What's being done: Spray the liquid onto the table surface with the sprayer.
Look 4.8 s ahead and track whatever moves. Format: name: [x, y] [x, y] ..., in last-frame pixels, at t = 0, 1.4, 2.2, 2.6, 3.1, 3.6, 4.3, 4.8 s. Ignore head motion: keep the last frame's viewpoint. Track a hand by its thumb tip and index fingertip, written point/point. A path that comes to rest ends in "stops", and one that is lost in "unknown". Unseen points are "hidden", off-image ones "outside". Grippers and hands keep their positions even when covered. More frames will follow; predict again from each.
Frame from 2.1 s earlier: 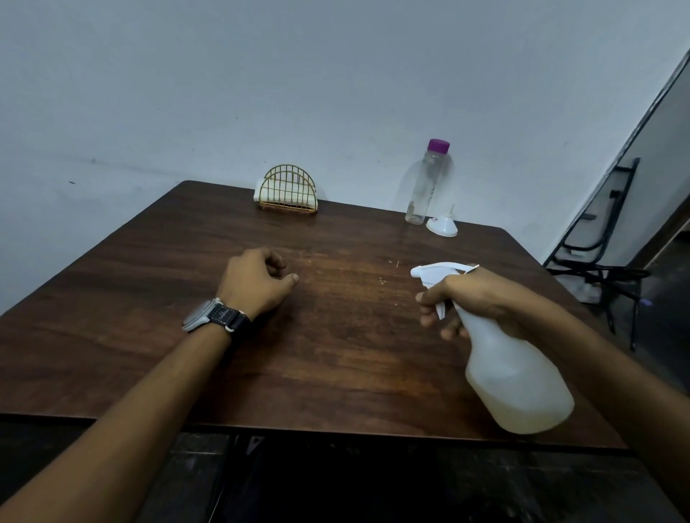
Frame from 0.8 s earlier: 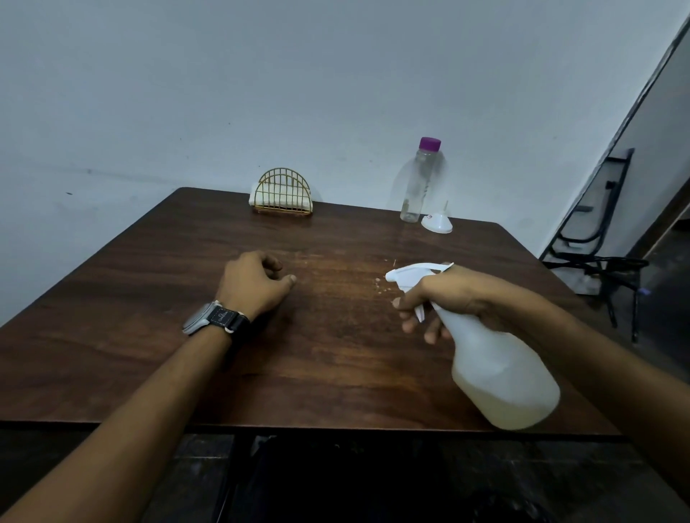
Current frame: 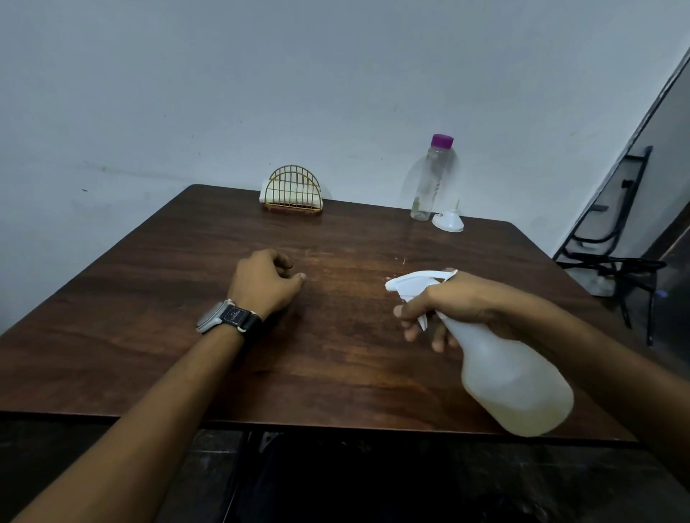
white spray bottle with yellow liquid: [499, 362] [472, 345] [564, 358] [569, 360] [511, 356] [505, 353] [506, 309] [423, 220]
left hand: [304, 272]/[289, 267] [296, 274]/[285, 265] [288, 275]/[287, 263] [302, 272]/[295, 261] [303, 274]/[293, 264] [287, 273]/[288, 261] [308, 262]/[298, 252] [303, 244]/[293, 235]
right hand: [396, 312]/[410, 327] [378, 296]/[395, 305] [470, 301]/[492, 316] [479, 297]/[492, 308] [420, 300]/[450, 307] [413, 299]/[438, 306] [453, 236]/[451, 250] [412, 145]/[417, 175]

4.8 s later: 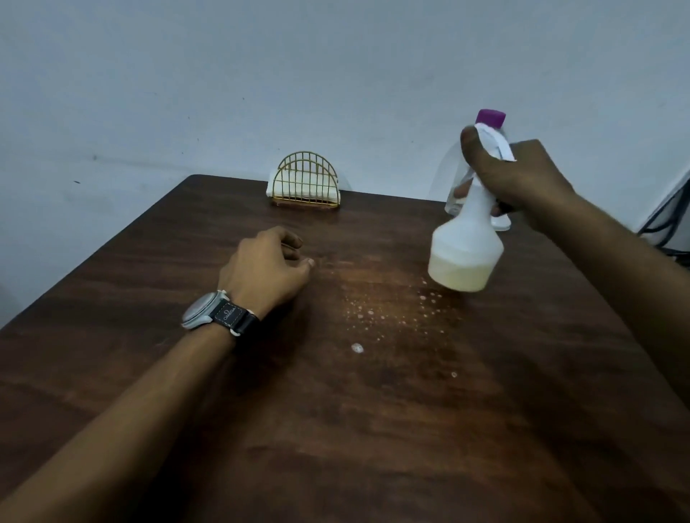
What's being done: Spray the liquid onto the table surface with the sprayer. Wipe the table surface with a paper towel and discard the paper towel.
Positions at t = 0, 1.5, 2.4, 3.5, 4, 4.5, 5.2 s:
white spray bottle with yellow liquid: [471, 224] [404, 188] stops
white paper towel: hidden [320, 173] [322, 113] [452, 303] [413, 267] [290, 269] [626, 336]
left hand: [315, 258]/[303, 245] [280, 261]/[281, 240] [280, 262]/[282, 241] [278, 277]/[278, 257] [277, 276]/[276, 258] [268, 257]/[270, 246] [262, 290]/[268, 266]
right hand: [464, 125]/[466, 165] [326, 175]/[325, 167] [331, 99]/[326, 99] [441, 288]/[447, 276] [377, 275]/[403, 260] [249, 301]/[274, 268] [581, 329]/[606, 321]

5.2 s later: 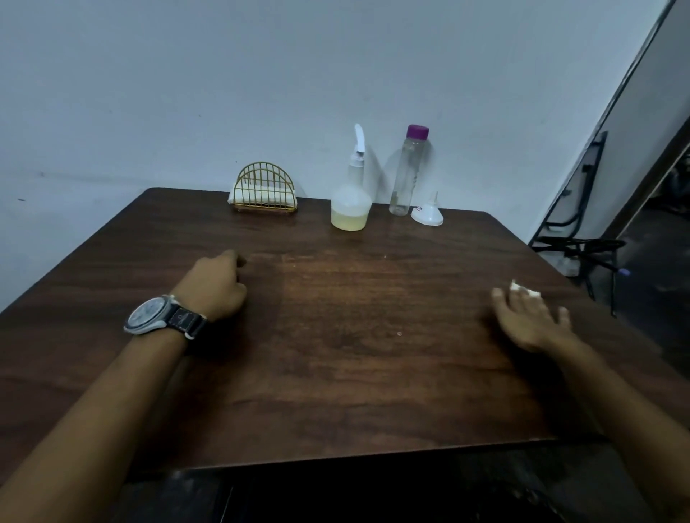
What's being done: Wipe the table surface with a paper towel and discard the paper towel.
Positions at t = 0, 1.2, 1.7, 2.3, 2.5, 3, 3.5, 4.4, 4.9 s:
white paper towel: [525, 293] [349, 247] [488, 285] [214, 312] [291, 308] [581, 341] [253, 321] [493, 263] [486, 320]
left hand: [233, 282]/[236, 262] [263, 293]/[255, 271] [301, 295]/[296, 276] [182, 315]/[193, 284] [215, 313]/[227, 288] [272, 308]/[282, 284] [224, 282]/[241, 252] [255, 271]/[264, 248] [328, 282]/[331, 259]
right hand: [493, 291]/[513, 286] [324, 255]/[339, 243] [461, 289]/[476, 280] [165, 377]/[192, 311] [251, 340]/[277, 303] [544, 345]/[559, 332] [201, 374]/[227, 326] [475, 267]/[486, 258] [492, 303]/[472, 288]

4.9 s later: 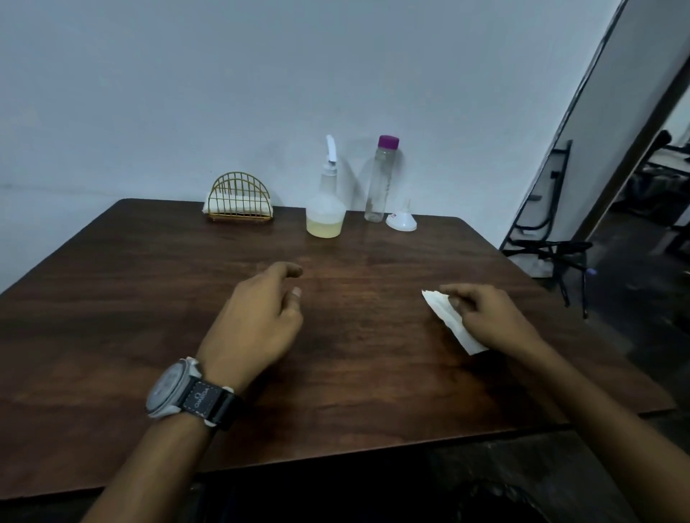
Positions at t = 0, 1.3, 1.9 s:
white paper towel: [454, 320] [494, 351] [604, 400]
left hand: [297, 288]/[300, 265] [466, 325]/[464, 321] [603, 398]/[574, 370]
right hand: [459, 303]/[441, 290] [504, 345]/[501, 344] [597, 399]/[597, 387]

